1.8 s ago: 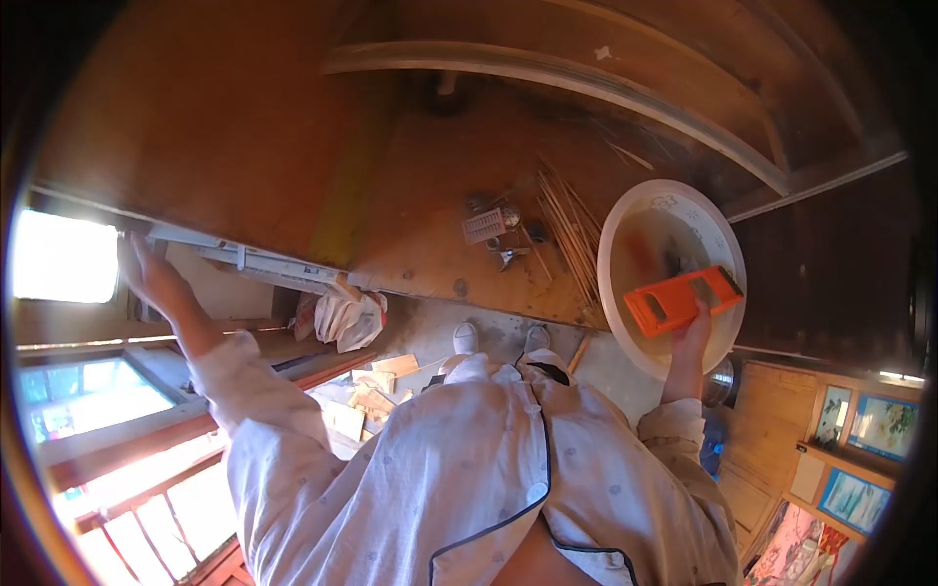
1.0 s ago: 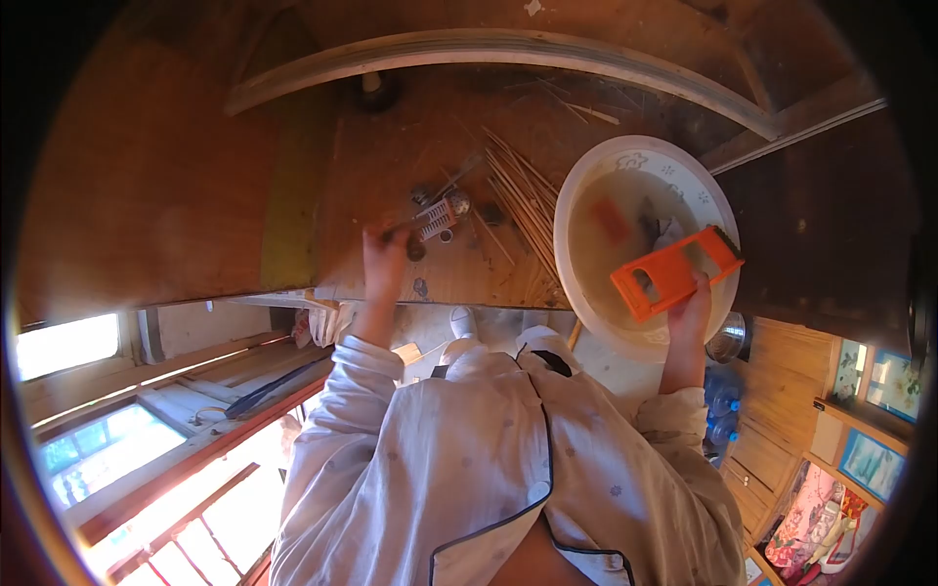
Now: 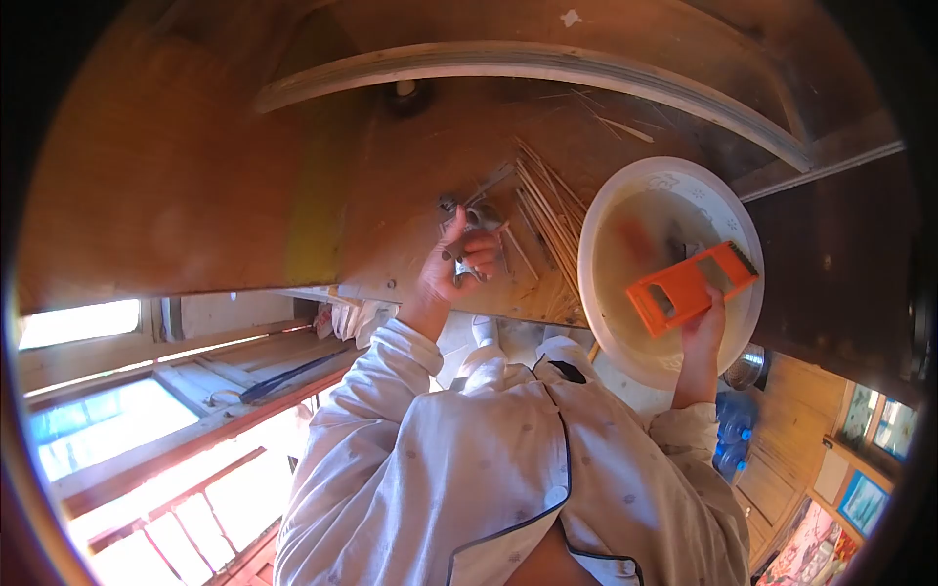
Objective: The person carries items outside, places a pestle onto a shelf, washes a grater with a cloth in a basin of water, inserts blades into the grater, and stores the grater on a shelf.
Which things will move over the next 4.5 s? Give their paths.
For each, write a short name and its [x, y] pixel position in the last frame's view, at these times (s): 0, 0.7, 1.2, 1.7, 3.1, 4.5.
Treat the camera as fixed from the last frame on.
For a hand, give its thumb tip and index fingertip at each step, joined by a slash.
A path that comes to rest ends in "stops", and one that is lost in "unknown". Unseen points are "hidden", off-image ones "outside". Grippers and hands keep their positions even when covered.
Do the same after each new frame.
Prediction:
orange plastic grater: [690, 287] [693, 286] [629, 284] stops
bunch of dark metal fittings: [463, 270] [415, 283] hidden hidden [362, 330] [368, 307]
shiny round metal pestle: [486, 214] [486, 214] [486, 214] [492, 214] [519, 233] [519, 233]
left hand: [453, 206]/[497, 227] [391, 240]/[425, 251] [389, 256]/[382, 259] [428, 267]/[421, 253] [325, 305]/[336, 300] [338, 302]/[349, 301]
right hand: [711, 286]/[704, 271] [706, 282]/[700, 269] [645, 249]/[646, 232] [488, 226]/[484, 193] [414, 260]/[409, 257] [415, 204]/[419, 204]

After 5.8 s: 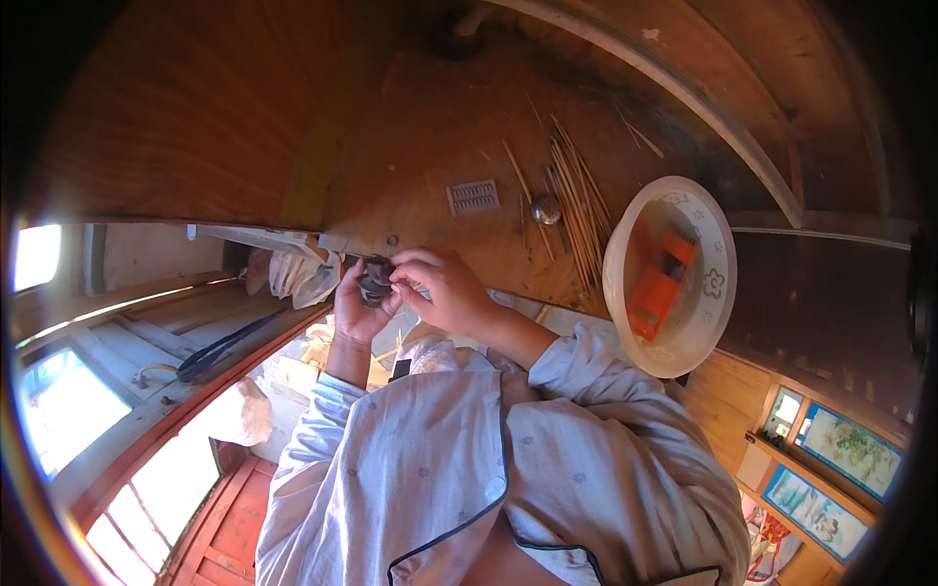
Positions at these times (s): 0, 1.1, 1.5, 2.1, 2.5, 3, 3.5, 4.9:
bunch of dark metal fittings: [375, 278] [336, 315] [297, 365] [295, 374] [294, 377] [288, 377] [291, 379] [299, 380]
rusty drill bit: hidden [415, 253] [253, 350] [239, 371] [230, 370] [220, 372] [216, 360] [200, 253]
left hand: [357, 262]/[380, 258] [313, 299]/[336, 293] [275, 358]/[292, 344] [274, 370]/[288, 356] [275, 374]/[287, 361] [270, 374]/[280, 363] [270, 376]/[282, 364] [278, 375]/[289, 362]
right hand: [405, 289]/[399, 276] [420, 288]/[418, 287] [284, 391]/[280, 383] [272, 399]/[269, 398] [259, 394]/[260, 398] [249, 394]/[249, 398] [249, 392]/[242, 385] [198, 272]/[198, 270]

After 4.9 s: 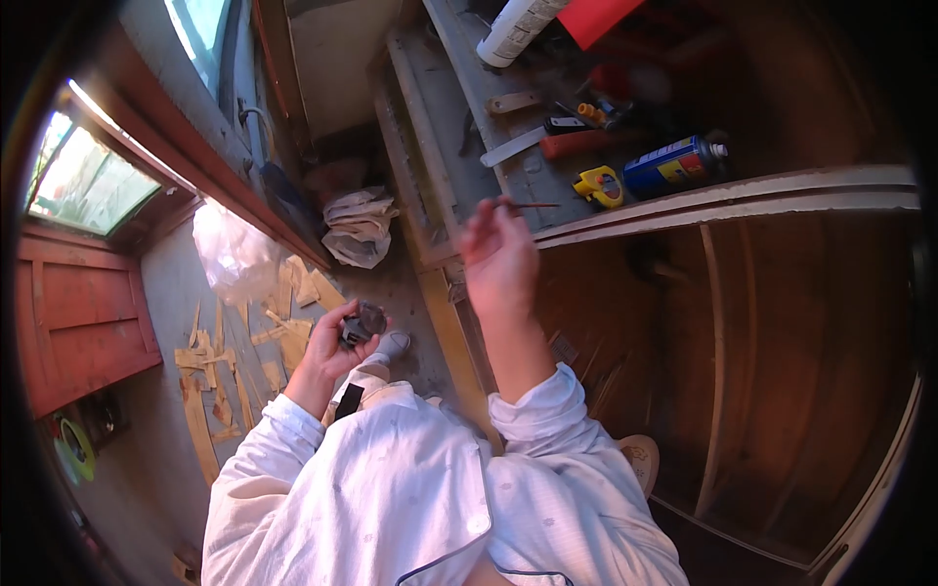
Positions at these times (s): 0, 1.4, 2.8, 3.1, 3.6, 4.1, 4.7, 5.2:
bunch of dark metal fittings: [362, 325] [521, 367] [542, 389] [513, 376] [456, 225] [457, 219] [458, 213] [481, 330]
shiny round metal pestle: hidden [586, 398] [523, 378] [516, 366] [475, 187] hidden hidden hidden
left hand: [351, 300]/[371, 305] [530, 345]/[533, 359] [550, 379]/[551, 381] [513, 359]/[524, 364] [440, 192]/[467, 190] [578, 79]/[595, 101] [457, 183]/[485, 184] [483, 307]/[499, 309]
right hand: [502, 205]/[496, 200] [602, 406]/[599, 398] [546, 387]/[549, 381] [567, 385]/[561, 381] [579, 417]/[582, 419] [573, 419]/[576, 423] [579, 413]/[579, 415] [600, 408]/[597, 399]

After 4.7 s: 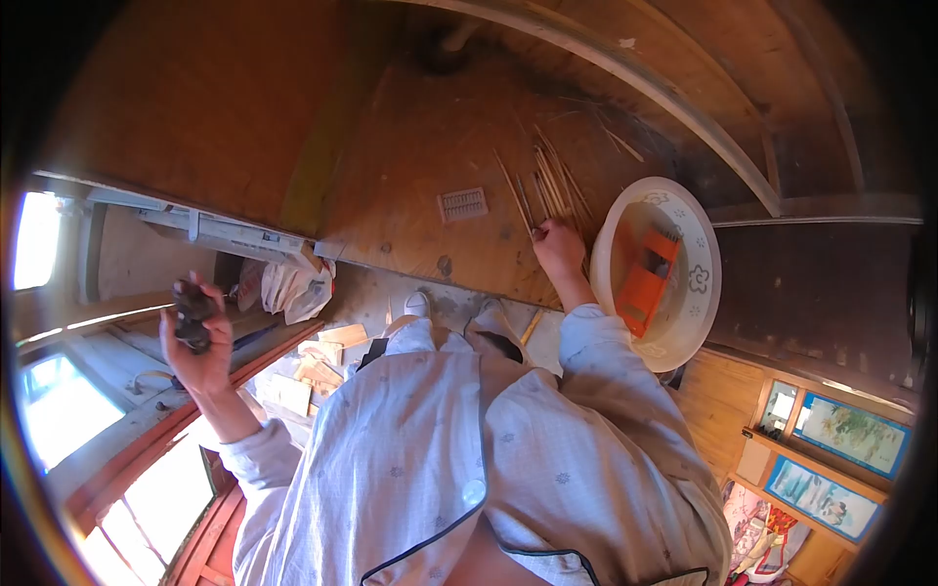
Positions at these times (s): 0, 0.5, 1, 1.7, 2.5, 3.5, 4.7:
bunch of dark metal fittings: [192, 315] [299, 331] [389, 387] [300, 437] [232, 425] [297, 362] [336, 345]
thin pointed metal file: hidden [522, 227] [553, 249] [395, 378] [187, 305] hidden hidden
left hand: [167, 314]/[179, 281] [276, 323]/[294, 301] [363, 380]/[375, 352] [277, 435]/[285, 412] [216, 419]/[225, 402] [278, 351]/[295, 337] [320, 331]/[335, 321]
right hand: [540, 231]/[544, 231] [533, 218]/[522, 213] [564, 265]/[546, 257] [399, 427]/[394, 419] [190, 319]/[189, 310] [435, 223]/[455, 202] [551, 216]/[579, 191]

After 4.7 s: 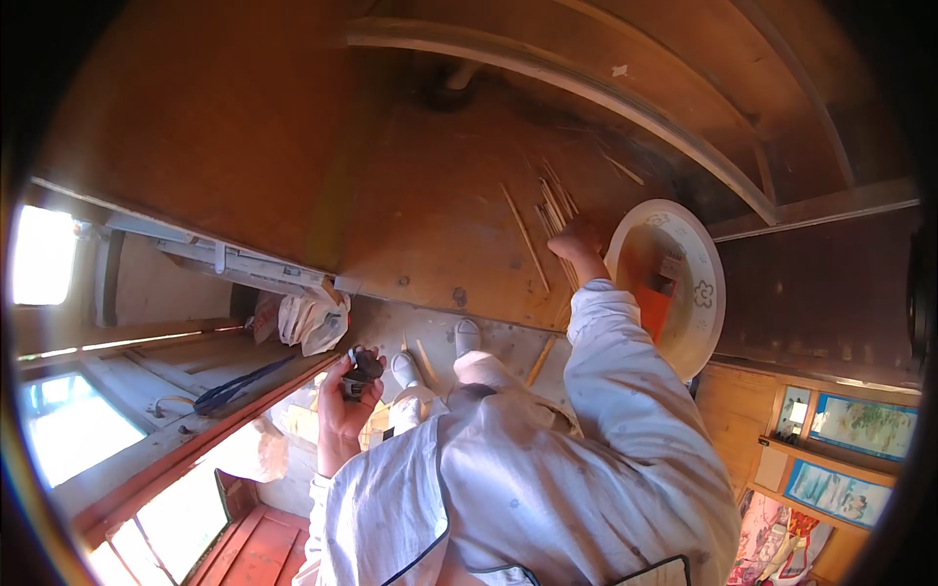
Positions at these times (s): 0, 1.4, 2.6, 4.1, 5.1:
bunch of dark metal fittings: [361, 372] [358, 376] [322, 445] outside outside
bundle of wooden chopsticks: [560, 223] [535, 246] [504, 313] outside outside
left hand: [345, 359]/[359, 350] [341, 362]/[357, 353] [304, 438]/[318, 425] outside outside
right hand: [558, 245]/[584, 219] [533, 244]/[551, 236] [502, 261]/[507, 268] outside outside

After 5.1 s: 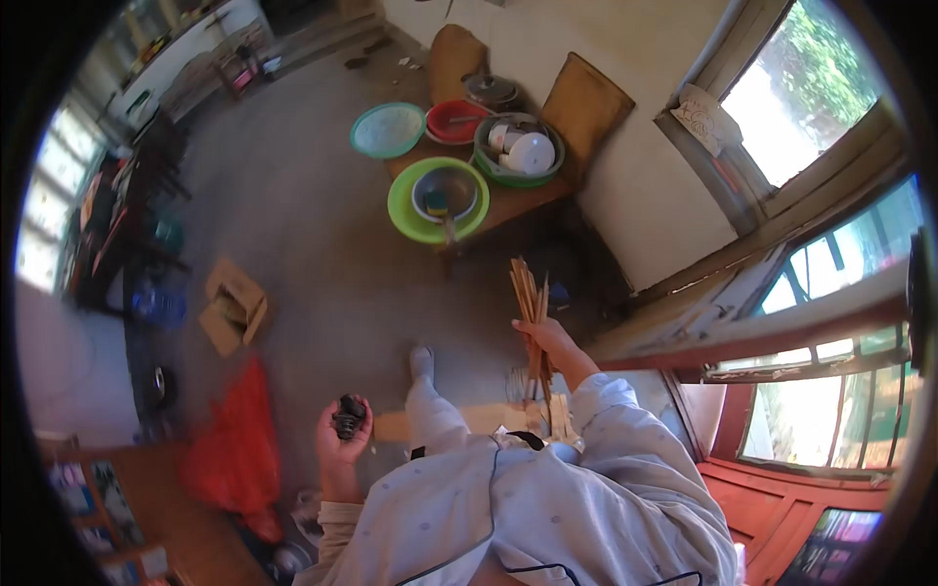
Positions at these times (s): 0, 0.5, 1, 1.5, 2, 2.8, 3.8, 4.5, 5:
bunch of dark metal fittings: [347, 418] [365, 187] [435, 185] [454, 166] [500, 231] [731, 505] [810, 447] [835, 430] [841, 381]
bundle of wooden chopsticks: [532, 330] [503, 153] [512, 151] [521, 149] [530, 148] hidden hidden hidden hidden
left hand: [334, 400]/[348, 396] [360, 173]/[370, 175] [427, 179]/[434, 182] [449, 159]/[456, 162] [508, 213]/[517, 226] [743, 499]/[735, 510] [817, 444]/[809, 456] [832, 425]/[832, 430] [843, 374]/[843, 377]
right hand: [518, 324]/[528, 334] [511, 238]/[520, 237] [492, 193]/[493, 192] [510, 228]/[514, 228] [533, 350]/[533, 352] [743, 509]/[737, 504] [811, 461]/[813, 461] [841, 433]/[843, 431] [849, 377]/[845, 376]

